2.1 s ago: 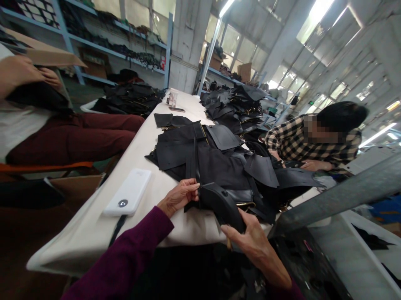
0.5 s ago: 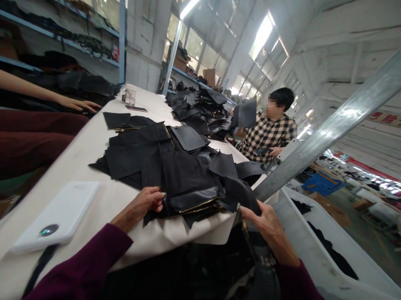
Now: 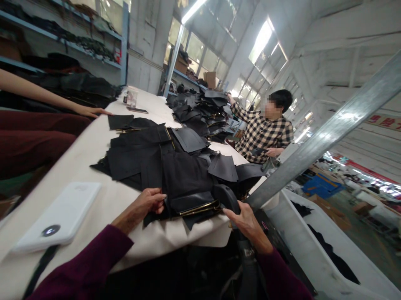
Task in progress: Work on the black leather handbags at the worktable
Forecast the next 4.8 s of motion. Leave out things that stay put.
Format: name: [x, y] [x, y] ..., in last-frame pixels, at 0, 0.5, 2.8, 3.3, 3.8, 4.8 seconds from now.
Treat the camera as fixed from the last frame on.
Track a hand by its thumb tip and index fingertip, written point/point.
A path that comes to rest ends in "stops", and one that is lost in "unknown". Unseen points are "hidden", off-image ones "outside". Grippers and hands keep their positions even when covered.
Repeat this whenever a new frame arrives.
black handheld thread trimmer with hose: [227, 198] hidden hidden hidden hidden [202, 239]
black leather handbag with gold zipper: [182, 178] [182, 177] [181, 154] [200, 164] [191, 185] [186, 187]
left hand: [168, 196]/[160, 200] [171, 195]/[162, 199] [147, 137]/[147, 152] [206, 169]/[211, 160] [154, 200]/[158, 199] [159, 204]/[155, 206]

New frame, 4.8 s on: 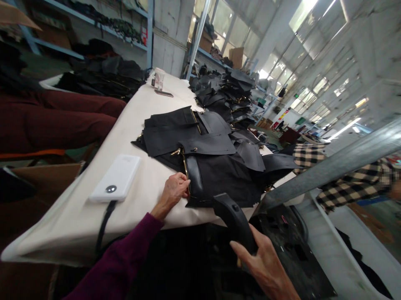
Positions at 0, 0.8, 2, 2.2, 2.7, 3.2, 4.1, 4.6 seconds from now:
black handheld thread trimmer with hose: [234, 219] [230, 234] [246, 224] [240, 219] [215, 190] [212, 170] [212, 167] [234, 193]
black leather handbag with gold zipper: [216, 168] [222, 171] [225, 173] [223, 172] [223, 169] [224, 165] [227, 166] [225, 178]
left hand: [192, 181]/[188, 182] [195, 184]/[191, 185] [182, 167]/[182, 165] [186, 161]/[187, 159] [188, 157]/[188, 164] [186, 156]/[182, 165] [191, 160]/[188, 168] [177, 167]/[178, 169]
right hand: [231, 240]/[234, 239] [231, 256]/[230, 249] [249, 247]/[251, 246] [242, 243]/[244, 239] [215, 204]/[218, 205] [210, 180]/[215, 185] [209, 178]/[213, 182] [230, 203]/[234, 209]

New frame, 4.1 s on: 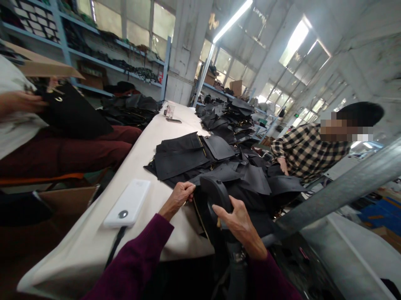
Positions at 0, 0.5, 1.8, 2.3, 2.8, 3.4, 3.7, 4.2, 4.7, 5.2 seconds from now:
black handheld thread trimmer with hose: [217, 194] [239, 221] [210, 229] [217, 225] [207, 231] [214, 224] [210, 220] [231, 219] [221, 212] [222, 217]
black leather handbag with gold zipper: [231, 192] [230, 204] [229, 207] [230, 206] [228, 209] [229, 206] [230, 206] [228, 201] [235, 199] [235, 205]
left hand: [198, 186]/[195, 194] [184, 192]/[185, 195] [189, 189]/[190, 194] [190, 192]/[190, 196] [191, 193]/[191, 200] [193, 191]/[193, 197] [197, 193]/[190, 199] [202, 195]/[198, 194] [201, 197]/[197, 201] [203, 198]/[199, 203]
right hand: [214, 205]/[218, 209] [235, 232]/[240, 238] [209, 249]/[211, 246] [216, 246]/[220, 246] [208, 252]/[210, 247] [211, 243]/[214, 239] [209, 239]/[212, 235] [228, 235]/[230, 235] [220, 225]/[224, 229] [220, 234]/[223, 232]

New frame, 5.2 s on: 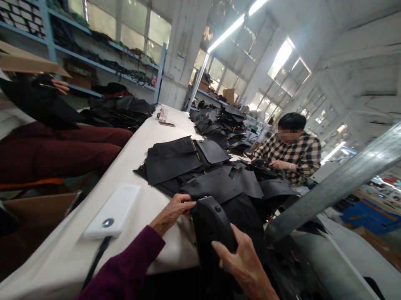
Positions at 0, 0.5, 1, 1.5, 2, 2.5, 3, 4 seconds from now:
black handheld thread trimmer with hose: [216, 222] [250, 226] [274, 253] [296, 290] [267, 287] [290, 281] [270, 287] [267, 242]
black leather handbag with gold zipper: [229, 208] [222, 218] [223, 224] [210, 215] [211, 216] [212, 214] [212, 216] [208, 215]
left hand: [197, 203]/[192, 208] [197, 201]/[188, 207] [196, 197]/[189, 200] [181, 194]/[177, 187] [208, 234]/[211, 220] [208, 233]/[212, 217] [204, 235]/[210, 226] [222, 198]/[223, 195]
right hand: [215, 239]/[218, 237] [248, 240]/[249, 242] [274, 270]/[272, 272] outside outside [291, 298]/outside outside [271, 263]/[266, 253]

